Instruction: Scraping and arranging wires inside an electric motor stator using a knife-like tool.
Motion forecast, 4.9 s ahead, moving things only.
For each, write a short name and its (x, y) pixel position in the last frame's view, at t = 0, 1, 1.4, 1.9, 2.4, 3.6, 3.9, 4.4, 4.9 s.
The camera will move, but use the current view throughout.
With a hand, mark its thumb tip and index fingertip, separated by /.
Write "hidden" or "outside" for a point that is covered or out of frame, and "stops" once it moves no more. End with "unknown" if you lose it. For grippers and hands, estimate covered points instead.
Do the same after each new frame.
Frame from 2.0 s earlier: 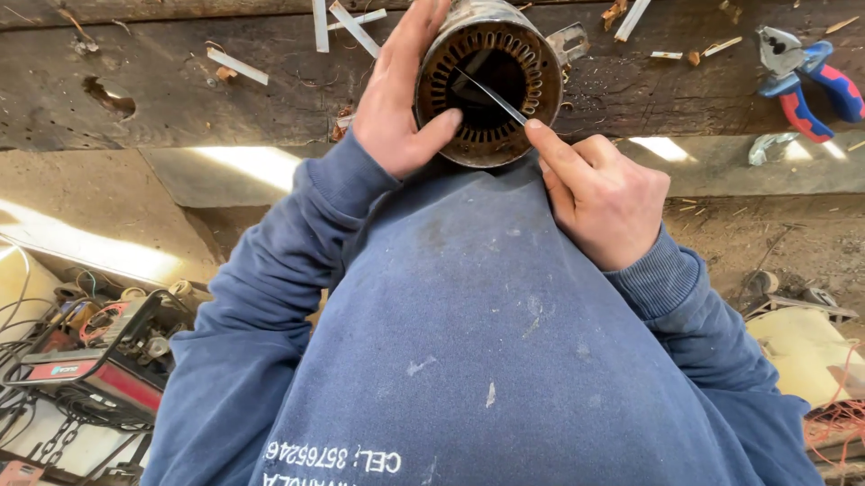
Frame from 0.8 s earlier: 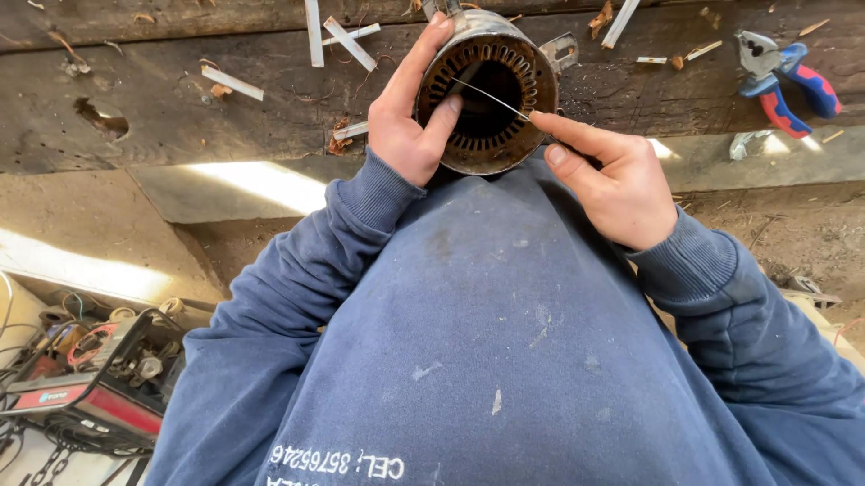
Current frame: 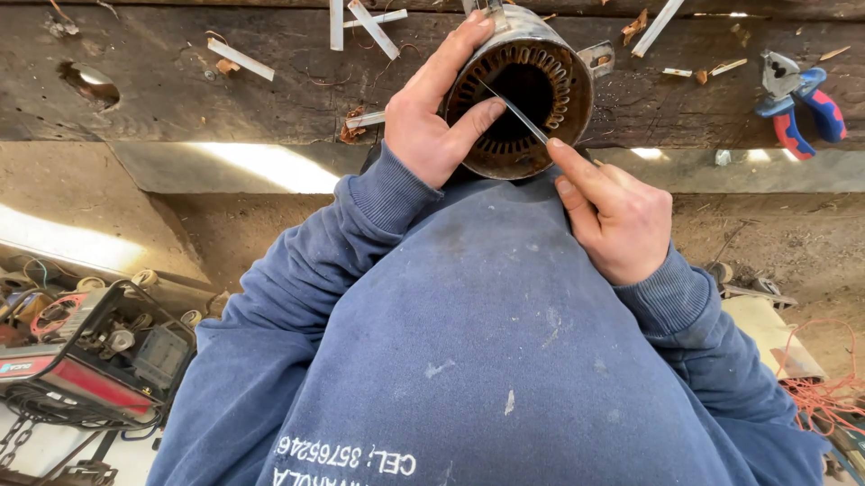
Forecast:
knife with dark handle: (539, 135) (517, 113) (515, 131) (552, 152) (589, 173) (549, 157) (548, 155) (555, 145) (539, 139)
left hand: (496, 109)/(478, 32) (487, 95)/(483, 25) (467, 109)/(480, 16) (460, 114)/(475, 20) (464, 121)/(481, 31) (494, 114)/(474, 36) (492, 113)/(479, 35) (491, 98)/(485, 32) (494, 114)/(482, 23)
right hand: (559, 182)/(553, 141) (561, 178)/(528, 120) (516, 149)/(494, 100) (524, 158)/(494, 111) (593, 220)/(624, 214) (562, 186)/(579, 174) (561, 183)/(575, 173) (564, 163)/(584, 168) (551, 167)/(566, 144)

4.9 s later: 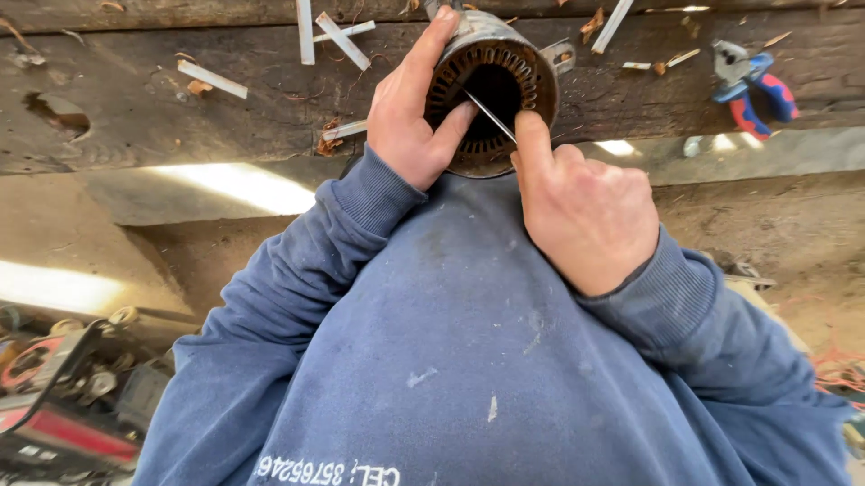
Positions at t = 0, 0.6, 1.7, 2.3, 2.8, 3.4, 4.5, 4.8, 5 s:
cylindrical metal motor stator: (489, 92) (488, 92) (475, 87) (471, 89) (478, 73) (479, 76) (483, 85) stops
knife with dark handle: (507, 131) (488, 123) hidden (520, 155) (525, 146) hidden (530, 152) stops
left hand: (463, 111)/(443, 22) (475, 114)/(474, 67) (482, 136)/(490, 117) (482, 136)/(493, 116) (491, 156)/(525, 122) (487, 135)/(498, 84) (495, 147)/(515, 113) (495, 149)/(509, 127) (491, 152)/(505, 131)
right hand: (521, 157)/(533, 134) (518, 172)/(495, 108) (504, 188)/(494, 114) (522, 180)/(544, 95) (528, 173)/(548, 158) (508, 135)/(514, 145) (551, 182)/(559, 159) (552, 187)/(556, 162) (547, 188)/(553, 163)

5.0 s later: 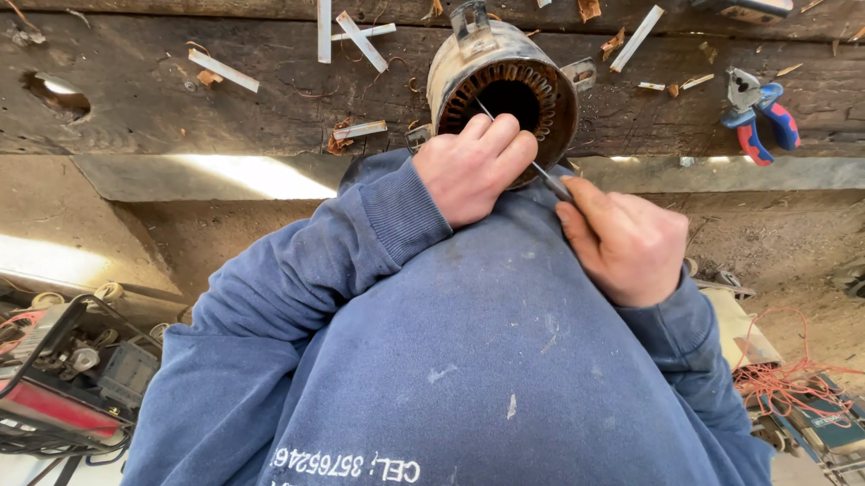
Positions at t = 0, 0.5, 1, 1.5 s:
cylindrical metal motor stator: (503, 99) (501, 93) (507, 105) (512, 114)
knife with dark handle: (543, 173) (527, 170) (491, 148) (513, 168)
left hand: (505, 166)/(521, 146) (499, 163)/(534, 127) (474, 144)/(450, 49) (472, 156)/(477, 64)
right hand: (559, 206)/(567, 182) (536, 201)/(552, 175) (514, 191)/(526, 181) (526, 193)/(549, 199)

